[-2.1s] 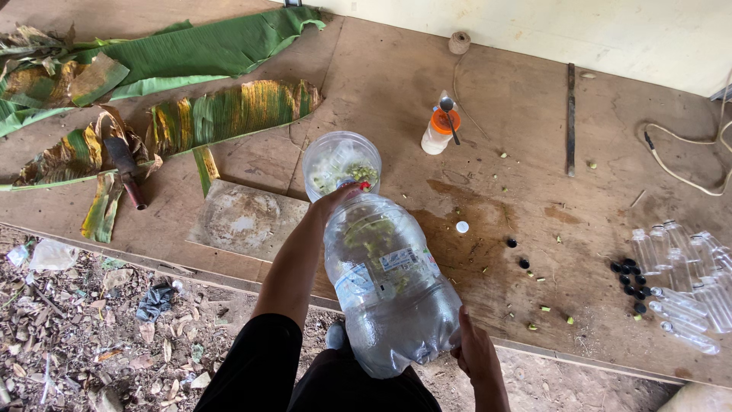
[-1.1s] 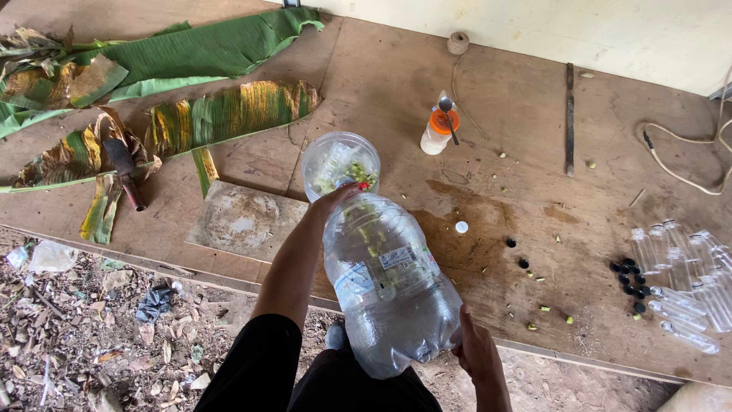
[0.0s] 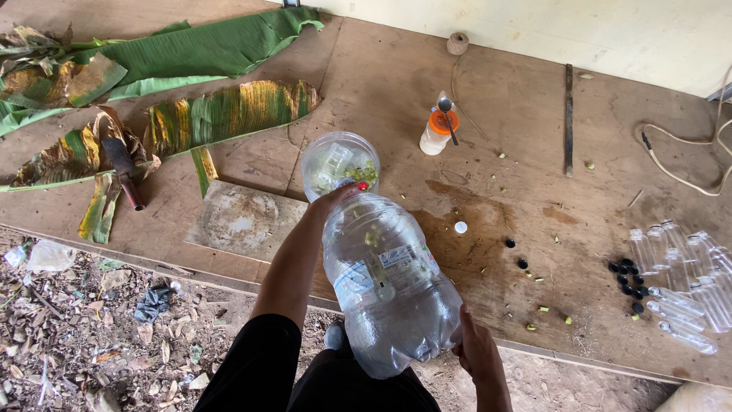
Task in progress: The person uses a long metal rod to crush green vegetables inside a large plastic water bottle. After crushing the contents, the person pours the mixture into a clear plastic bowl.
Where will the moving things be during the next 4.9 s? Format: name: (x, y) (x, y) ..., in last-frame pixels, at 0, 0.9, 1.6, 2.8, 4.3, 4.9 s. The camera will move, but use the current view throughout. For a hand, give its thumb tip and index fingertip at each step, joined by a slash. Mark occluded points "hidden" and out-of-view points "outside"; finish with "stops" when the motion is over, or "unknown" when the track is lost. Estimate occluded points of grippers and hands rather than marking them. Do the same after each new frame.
large clear plastic bottle with red handle: (387, 280) (385, 279) (381, 280) (399, 244) (533, 238) (557, 238)
right hand: (469, 307)/(453, 344) (469, 306)/(452, 341) (454, 309)/(436, 342) (434, 268)/(408, 268) (592, 253)/(565, 251) (570, 263)/(550, 269)

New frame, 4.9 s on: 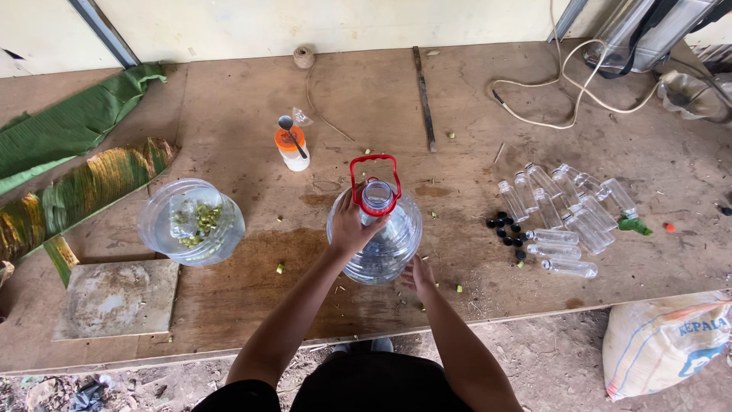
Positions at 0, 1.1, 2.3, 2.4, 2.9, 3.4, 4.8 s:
left hand: (390, 216)/(367, 185) (277, 277)/(265, 265) (50, 309)/(42, 301) (54, 289)/(45, 282) (99, 208)/(94, 197) (116, 210)/(103, 194) (132, 230)/(146, 220)
right hand: (412, 249)/(404, 259) (326, 287)/(331, 292) (166, 237)/(182, 241) (168, 225)/(183, 232) (182, 189)/(195, 196) (188, 202)/(200, 201) (203, 224)/(208, 209)

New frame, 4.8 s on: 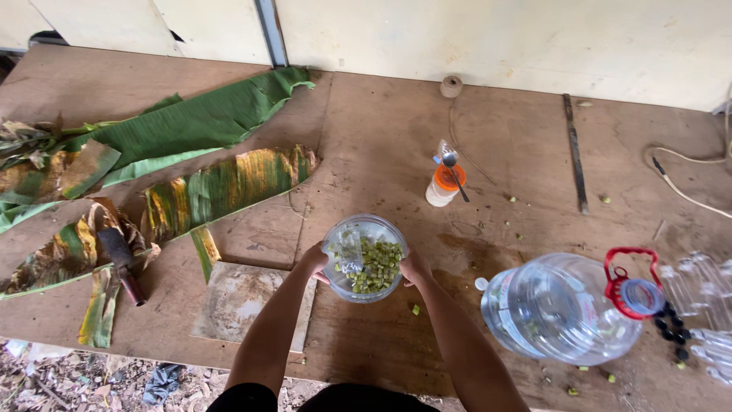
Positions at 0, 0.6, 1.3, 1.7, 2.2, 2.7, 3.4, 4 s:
clear plastic bowl: (364, 259) (393, 280) (396, 288) (396, 291) (398, 292) (411, 286) stops
left hand: (328, 254)/(335, 244) (353, 277)/(363, 261) (355, 289)/(363, 268) (356, 287)/(360, 268) (365, 292)/(358, 272) (391, 324)/(388, 300) outside outside
right hand: (404, 263)/(403, 245) (434, 294)/(433, 280) (439, 302)/(439, 291) (439, 303)/(438, 292) (434, 302)/(435, 309) (449, 323)/(450, 315) outside outside

